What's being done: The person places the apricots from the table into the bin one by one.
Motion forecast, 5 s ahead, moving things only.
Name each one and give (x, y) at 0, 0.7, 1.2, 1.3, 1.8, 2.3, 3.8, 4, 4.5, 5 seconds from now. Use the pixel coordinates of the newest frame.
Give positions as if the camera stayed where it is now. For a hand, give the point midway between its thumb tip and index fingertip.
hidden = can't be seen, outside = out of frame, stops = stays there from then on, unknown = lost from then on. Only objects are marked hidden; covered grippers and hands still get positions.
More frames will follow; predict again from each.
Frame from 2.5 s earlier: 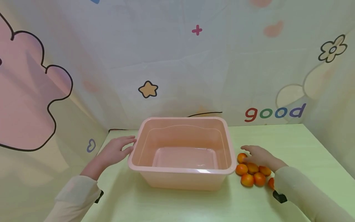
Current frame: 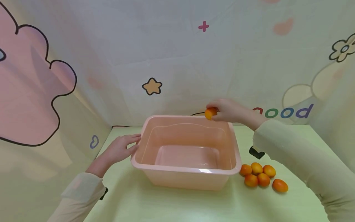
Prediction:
small orange apricot: (210, 113) (190, 122) (189, 139) (189, 140) (205, 159) stops
small orange apricot: (245, 170) (245, 170) (245, 170) (245, 170) (245, 170) (245, 170) (245, 170) (244, 170) (244, 168) (244, 159)
right hand: (210, 115) (191, 125) (190, 141) (191, 142) (189, 141) (209, 119) (237, 162) (238, 164) (237, 165) (239, 157)

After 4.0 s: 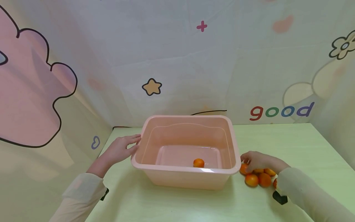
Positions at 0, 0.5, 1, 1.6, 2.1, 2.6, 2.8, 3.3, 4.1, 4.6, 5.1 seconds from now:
small orange apricot: (245, 169) (244, 167) (244, 159) (246, 142) (243, 121) (225, 111) (217, 112) (198, 117) (188, 138) (187, 148) (188, 157)
right hand: (238, 164) (238, 164) (239, 157) (241, 141) (239, 122) (223, 112) (217, 113) (200, 120) (189, 138) (189, 148) (184, 144)

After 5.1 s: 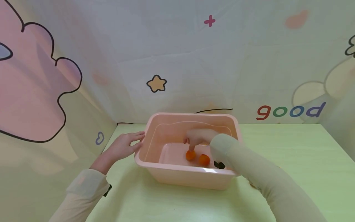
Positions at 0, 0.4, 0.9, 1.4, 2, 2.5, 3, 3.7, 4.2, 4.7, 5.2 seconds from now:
yellow-orange apricot: (263, 170) (263, 170) (263, 170) (263, 170) (263, 170) (263, 170) (261, 168) (262, 157) (261, 149) (261, 137) (254, 126)
right hand: (189, 144) (195, 126) (222, 118) (245, 126) (252, 147) (253, 160) (254, 165) (255, 155) (252, 147) (252, 136) (248, 125)

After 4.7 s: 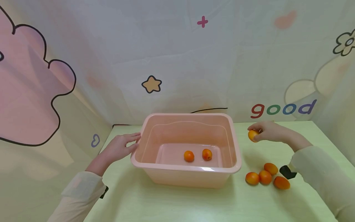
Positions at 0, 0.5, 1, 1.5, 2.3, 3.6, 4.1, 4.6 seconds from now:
yellow-orange apricot: (254, 135) (247, 124) (233, 115) (213, 114) (197, 124) (192, 139) (193, 143) (195, 147)
right hand: (246, 134) (242, 124) (229, 117) (212, 116) (197, 126) (191, 138) unknown

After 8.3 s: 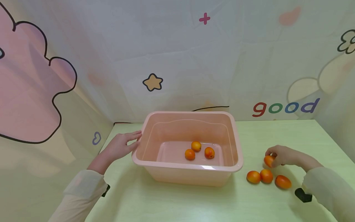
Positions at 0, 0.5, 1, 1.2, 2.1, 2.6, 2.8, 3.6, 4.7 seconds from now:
small orange apricot: (270, 161) (269, 149) (264, 140) (261, 136) (245, 117) (226, 117) (218, 121) (197, 129) (196, 145)
right hand: (263, 159) (261, 148) (257, 139) (255, 136) (240, 119) (224, 120) (216, 123) (202, 129) (198, 143)

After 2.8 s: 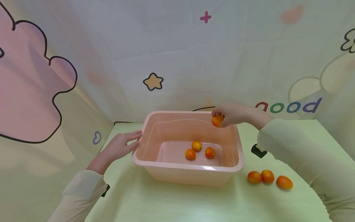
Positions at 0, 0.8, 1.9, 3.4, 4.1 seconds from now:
small orange apricot: (218, 121) (198, 129) (196, 145) (200, 162) (200, 162)
right hand: (217, 123) (202, 129) (199, 143) (206, 124) (238, 124)

